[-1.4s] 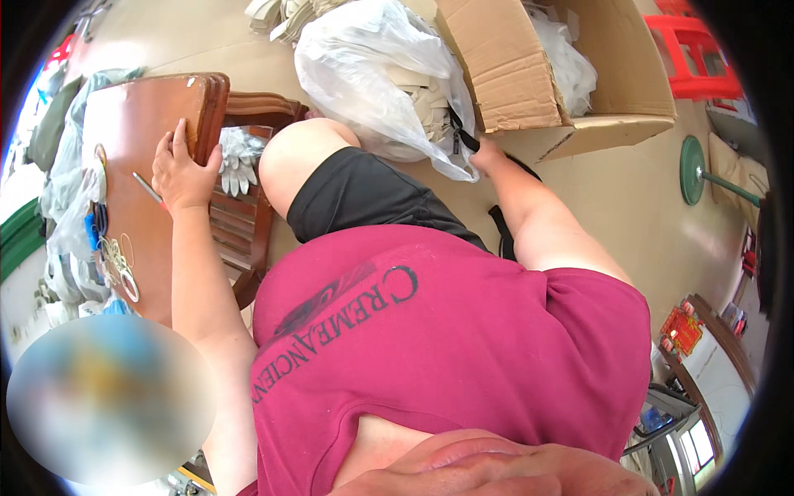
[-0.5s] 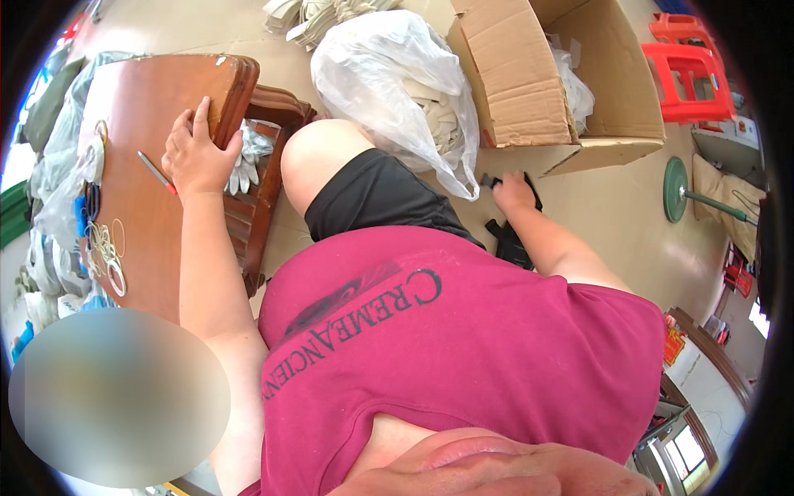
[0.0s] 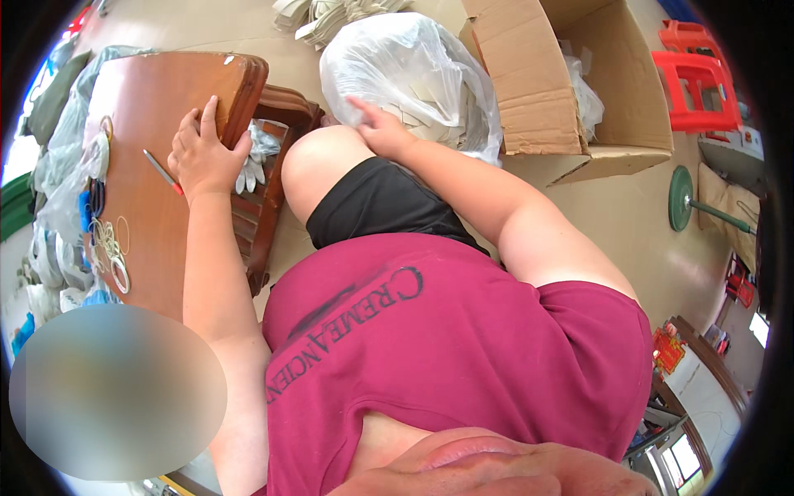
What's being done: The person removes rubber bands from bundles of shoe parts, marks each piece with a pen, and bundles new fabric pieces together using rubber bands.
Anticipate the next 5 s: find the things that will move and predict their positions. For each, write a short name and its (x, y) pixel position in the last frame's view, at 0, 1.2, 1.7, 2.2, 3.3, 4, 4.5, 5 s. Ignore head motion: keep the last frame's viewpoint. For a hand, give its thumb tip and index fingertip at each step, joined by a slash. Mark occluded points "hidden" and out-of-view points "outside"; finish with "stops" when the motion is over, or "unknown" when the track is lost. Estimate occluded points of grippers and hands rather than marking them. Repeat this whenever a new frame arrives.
white plastic bag of shoe parts: (412, 84) (402, 100) (385, 78) (367, 94) (383, 80) stops
bundle of cream shoe parts: hidden hidden hidden hidden (406, 49) (455, 58) (576, 41) outside
right hand: (361, 128)/(351, 99) (381, 118)/(383, 113) (289, 124)/(281, 114) (389, 13)/(376, 13) (362, 43)/(383, 51) (485, 60)/(472, 44) (583, 39)/(560, 23) outside

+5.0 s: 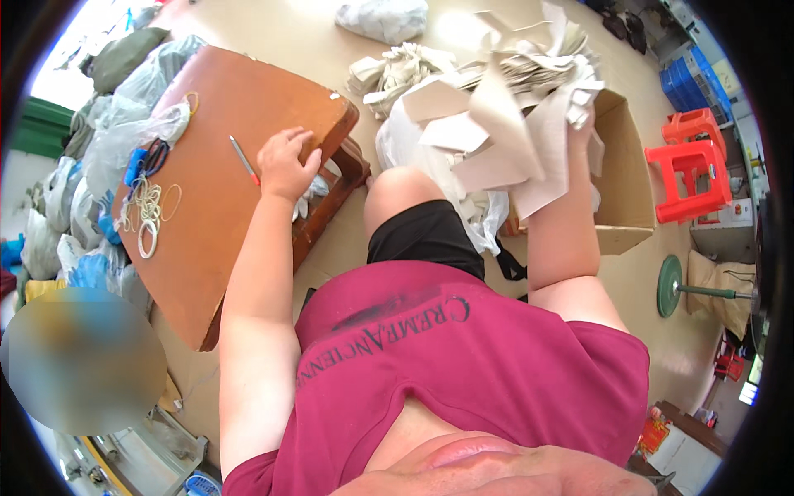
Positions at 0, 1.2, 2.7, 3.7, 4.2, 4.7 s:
bundle of cream shoe parts: (521, 99) (288, 285) (296, 318) (311, 383) (321, 362) (282, 355)
left hand: (316, 154)/(307, 131) (287, 337)/(259, 309) (342, 361)/(291, 303) (327, 378)/(307, 399) (314, 367)/(303, 356) (336, 364)/(250, 338)
right hand: (559, 83)/(543, 70) (294, 312)/(275, 282) (291, 299)/(263, 273) (311, 365)/(318, 407) (310, 337)/(285, 324) (309, 383)/(251, 320)

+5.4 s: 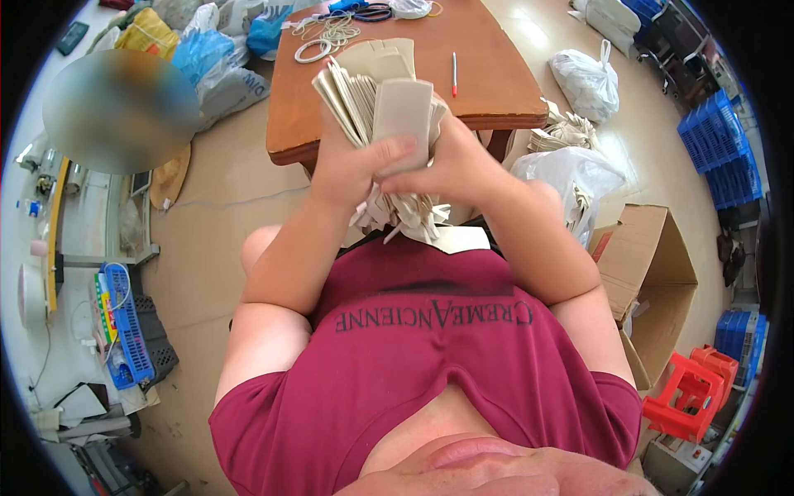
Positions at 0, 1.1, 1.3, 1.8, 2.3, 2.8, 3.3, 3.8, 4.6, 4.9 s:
bundle of cream shoe parts: (391, 143) (380, 125) (374, 125) (377, 131) (362, 127) (368, 131) (376, 133) (380, 141) (420, 189) (438, 205)
white rubber band: hidden (399, 160) (387, 164) (382, 168) (370, 161) (375, 165) (383, 165) (400, 172) (473, 182) (457, 166)
left hand: (411, 141)/(395, 84) (367, 153)/(378, 50) (359, 159)/(384, 69) (372, 116)/(404, 92) (352, 105)/(376, 82) (367, 106)/(390, 89) (379, 106)/(396, 91) (379, 123)/(401, 103) (422, 220)/(453, 163) (439, 243)/(473, 198)
right hand: (388, 184)/(392, 91) (388, 111)/(372, 66) (357, 131)/(357, 86) (351, 84)/(354, 72) (397, 168)/(398, 159) (406, 180)/(395, 158) (405, 168)/(401, 158) (429, 171)/(429, 164) (477, 152)/(540, 126) (447, 154)/(504, 107)

